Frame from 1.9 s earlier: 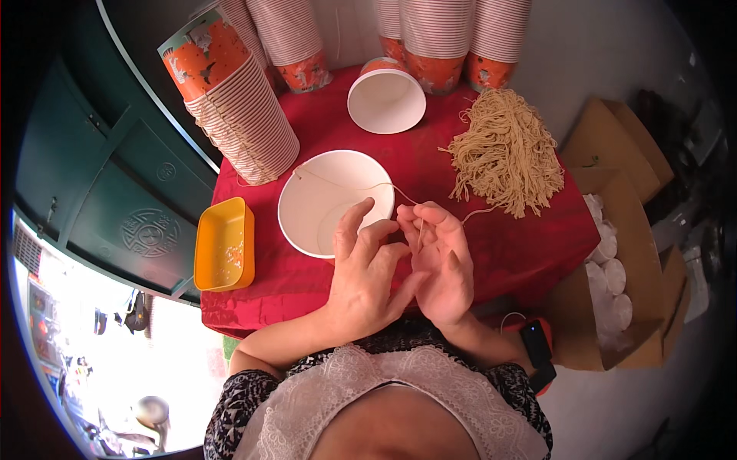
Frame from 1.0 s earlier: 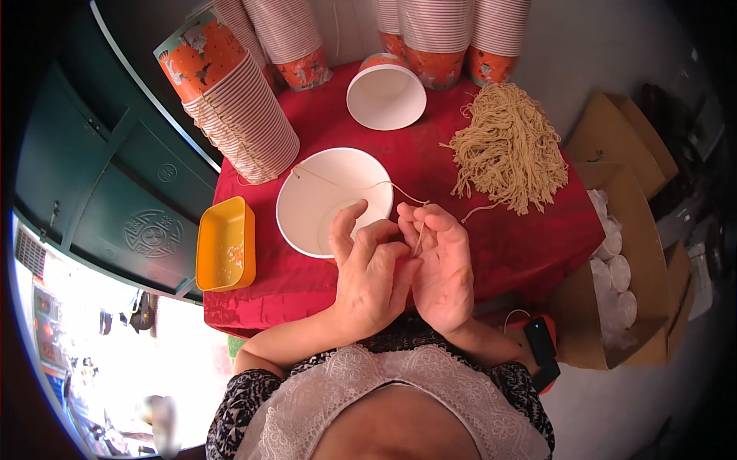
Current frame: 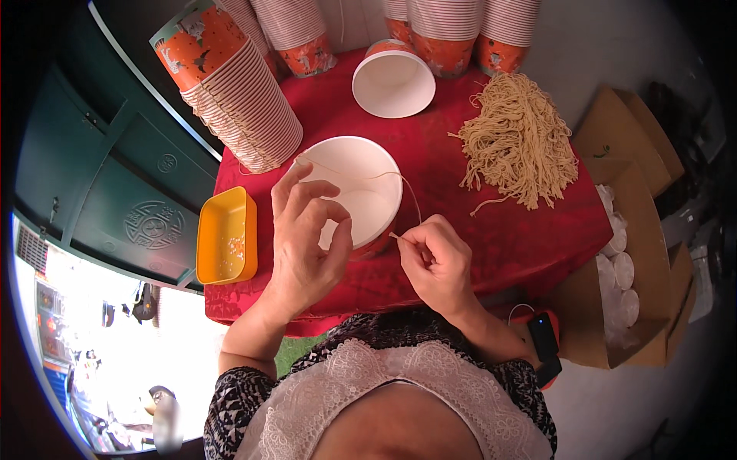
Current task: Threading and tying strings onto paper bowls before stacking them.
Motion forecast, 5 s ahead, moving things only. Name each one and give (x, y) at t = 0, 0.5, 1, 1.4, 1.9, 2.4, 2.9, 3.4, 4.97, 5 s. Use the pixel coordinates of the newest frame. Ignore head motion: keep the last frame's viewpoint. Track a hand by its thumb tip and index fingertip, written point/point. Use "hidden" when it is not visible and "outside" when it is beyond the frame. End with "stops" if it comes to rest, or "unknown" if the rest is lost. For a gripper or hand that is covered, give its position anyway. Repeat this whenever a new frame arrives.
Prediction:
beige twine string: (404, 179) (405, 179) (404, 178) (403, 176) (400, 189) (408, 191) (374, 202) (382, 196) (345, 175) (345, 175)
left hand: (338, 223)/(340, 216) (337, 223)/(337, 218) (367, 231)/(384, 208) (377, 228)/(378, 225) (371, 228)/(365, 235) (384, 218)/(384, 223) (394, 218)/(392, 218) (391, 216)/(386, 221) (381, 217)/(375, 214) (380, 218)/(374, 214)
right hand: (402, 243)/(410, 244) (401, 238)/(409, 241) (398, 236)/(406, 237) (393, 233)/(402, 232) (396, 237)/(400, 232) (417, 223)/(417, 212) (380, 194)/(363, 186) (404, 214)/(406, 204) (401, 216)/(403, 212) (402, 216)/(406, 212)

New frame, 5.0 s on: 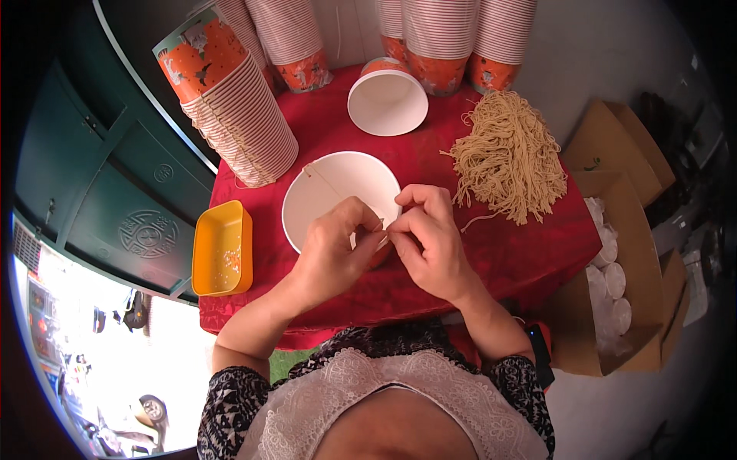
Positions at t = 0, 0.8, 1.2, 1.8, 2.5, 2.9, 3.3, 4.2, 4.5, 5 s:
beige twine string: (341, 193) (373, 232) (379, 227) (383, 231) (345, 198) (341, 198) (343, 197) (378, 212) (381, 209) (381, 185)
left hand: (374, 235)/(368, 230) (368, 222)/(364, 220) (372, 236)/(368, 231) (367, 248)/(365, 244) (374, 257)/(373, 249) (372, 250)/(371, 244) (368, 245)/(369, 238) (367, 254)/(366, 254) (362, 258)/(362, 260) (359, 247)/(361, 241)
right hand: (395, 233)/(399, 229) (396, 248)/(402, 249) (387, 243)/(392, 241) (387, 243)/(391, 243) (390, 244)/(391, 240) (385, 252)/(387, 246) (389, 250)/(384, 254) (412, 231)/(419, 232) (415, 228)/(420, 229) (405, 206)/(413, 205)

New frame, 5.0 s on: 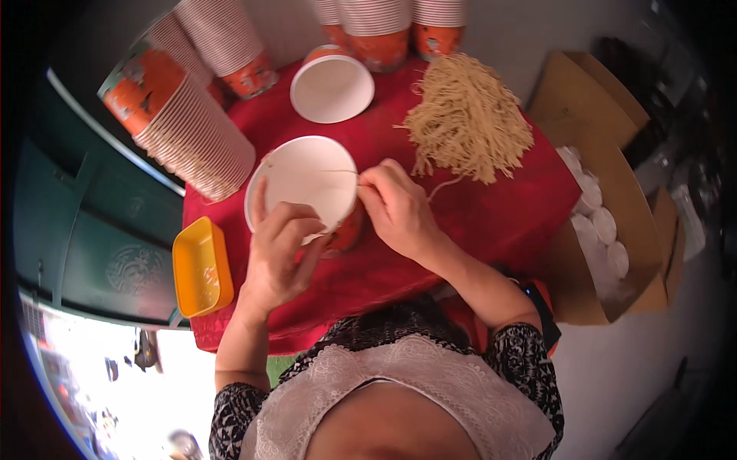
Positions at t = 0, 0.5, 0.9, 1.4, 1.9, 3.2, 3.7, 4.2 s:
orange paper bowl with white inside: (305, 193) (305, 193) (305, 193) (305, 193) (304, 198) (100, 200) (82, 115) (113, 67)
beige twine string: (347, 171) (336, 162) (336, 162) (336, 162) (336, 162) hidden (130, 135) hidden
left hand: (320, 237)/(319, 230) (269, 237)/(271, 232) (264, 243)/(267, 241) (265, 253)/(266, 247) (248, 257)/(250, 257) (86, 259)/(84, 257) (51, 157)/(52, 153) (70, 90)/(74, 94)
right hand: (360, 187)/(367, 184) (369, 110)/(376, 106) (367, 96)/(373, 92) (373, 99)/(379, 96) (344, 247)/(330, 219) (401, 204)/(388, 209) (407, 214)/(400, 220) (406, 215)/(403, 223)

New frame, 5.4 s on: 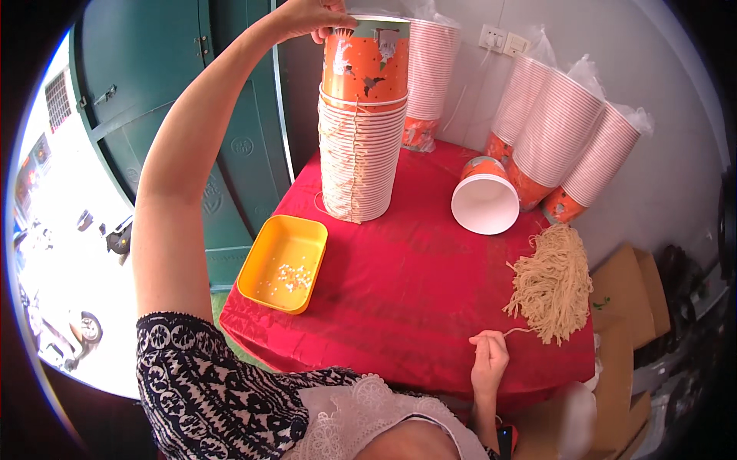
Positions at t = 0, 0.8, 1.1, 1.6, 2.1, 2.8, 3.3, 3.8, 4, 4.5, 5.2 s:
orange paper bowl with white inside: (485, 201) (485, 201) (485, 201) (485, 201) (483, 203) (489, 239) (454, 287) stops
left hand: (351, 22)/(337, 25) (339, 33)/(326, 30) (369, 65)/(373, 49) (440, 200)/(429, 191) (445, 196)/(439, 196) (444, 238)/(456, 208) (422, 305)/(418, 244) (382, 261)/(378, 230) (356, 264)/(365, 251) (423, 337)/(423, 340) (447, 358)/(459, 337)

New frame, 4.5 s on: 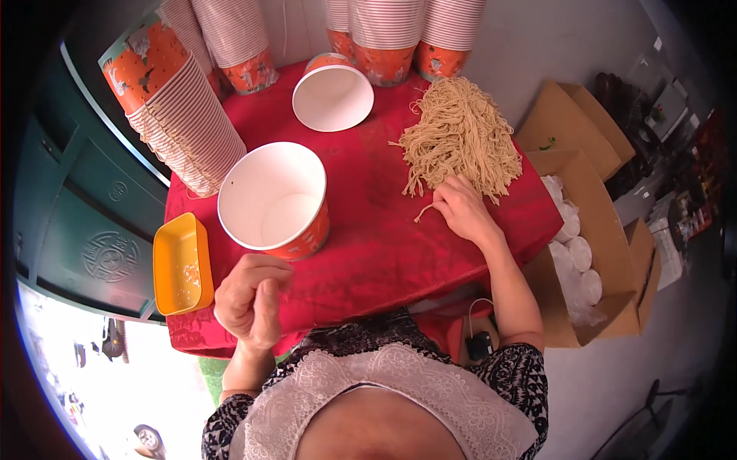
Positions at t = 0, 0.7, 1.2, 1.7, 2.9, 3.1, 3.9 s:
beige twine string: (428, 207) (407, 213) (404, 226) (414, 228) (397, 217) (394, 214) (382, 223)
left hand: (274, 276)/(283, 277) (345, 279)/(341, 251) (348, 290)/(345, 288) (291, 259)/(286, 250) (275, 256)/(275, 251) (281, 243)/(288, 226) (301, 241)/(299, 245)
right hand: (436, 205)/(440, 202) (380, 264)/(390, 262) (367, 277)/(362, 269) (361, 261)/(369, 265) (334, 243)/(346, 254) (331, 239)/(340, 249) (330, 253)/(331, 250)

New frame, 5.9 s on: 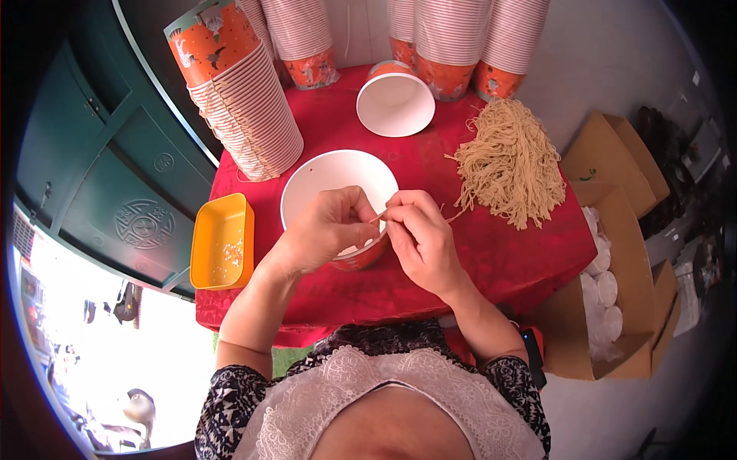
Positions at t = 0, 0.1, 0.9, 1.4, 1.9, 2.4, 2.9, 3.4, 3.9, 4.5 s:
beige twine string: (453, 217) (452, 217) (447, 213) (452, 212) (442, 225) (444, 222) (439, 223) (439, 220) (439, 219) (415, 248)
left hand: (377, 229)/(369, 226) (377, 233)/(371, 228) (371, 231)/(366, 223) (368, 227)/(365, 224) (362, 215)/(359, 218) (364, 233)/(362, 230) (367, 242)/(366, 236) (365, 231)/(367, 224) (371, 240)/(367, 239) (357, 237)/(359, 238)
right hand: (390, 226)/(390, 221) (391, 221)/(390, 216) (389, 227)/(382, 217) (386, 230)/(391, 226) (393, 259)/(392, 258) (390, 231)/(394, 232) (383, 232)/(389, 232) (385, 237)/(381, 237) (389, 234)/(383, 234) (419, 246)/(425, 249)

